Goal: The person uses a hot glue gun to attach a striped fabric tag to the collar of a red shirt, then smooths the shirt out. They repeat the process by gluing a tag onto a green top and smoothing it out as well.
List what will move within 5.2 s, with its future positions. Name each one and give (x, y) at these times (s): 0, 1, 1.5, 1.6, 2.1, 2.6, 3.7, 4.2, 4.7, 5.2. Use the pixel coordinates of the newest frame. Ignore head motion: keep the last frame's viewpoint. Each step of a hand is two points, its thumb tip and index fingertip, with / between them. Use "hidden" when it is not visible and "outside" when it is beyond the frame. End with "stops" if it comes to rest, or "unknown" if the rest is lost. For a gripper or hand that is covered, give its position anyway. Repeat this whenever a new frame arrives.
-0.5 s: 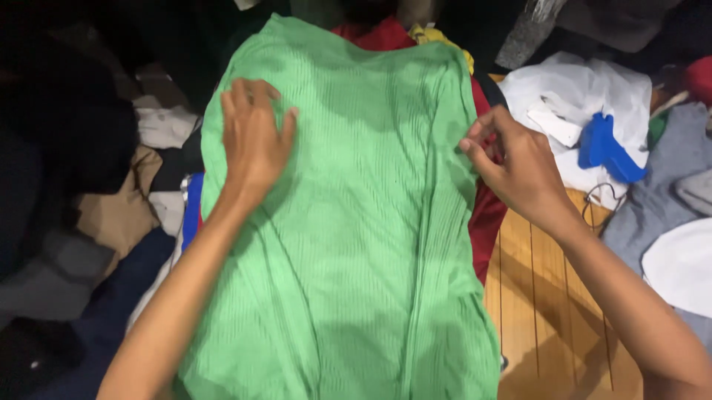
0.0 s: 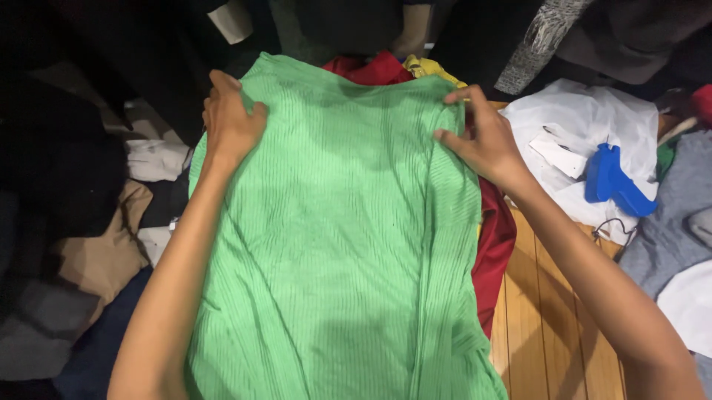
green ribbed long-sleeve top: (339, 239) (344, 211) (344, 233) (345, 234) (341, 242) stops
left hand: (254, 104)/(236, 87) (224, 57)/(246, 16) (246, 98)/(237, 50) (246, 106)/(236, 50) (396, 212)/(394, 195) (403, 212)/(398, 210) (551, 236)/(546, 236) (568, 240)/(573, 233) (704, 319)/(705, 314) outside
right hand: (441, 134)/(449, 105) (421, 89)/(482, 18) (406, 114)/(427, 79) (408, 114)/(419, 84) (420, 211)/(416, 194) (428, 226)/(432, 200) (600, 279)/(611, 248) outside outside outside

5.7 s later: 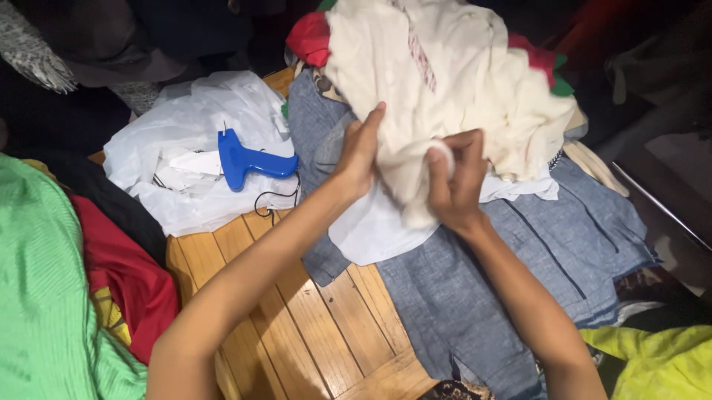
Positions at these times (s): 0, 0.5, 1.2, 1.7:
cream blouse with red embroidery: (439, 94) (427, 111) (420, 115) (410, 124)
left hand: (385, 103)/(390, 115) (361, 106)/(344, 119) (336, 164)/(342, 147) (292, 130)/(301, 120)
right hand: (436, 149)/(447, 144) (406, 165)/(413, 152) (462, 109)/(486, 97) (469, 100)/(486, 106)

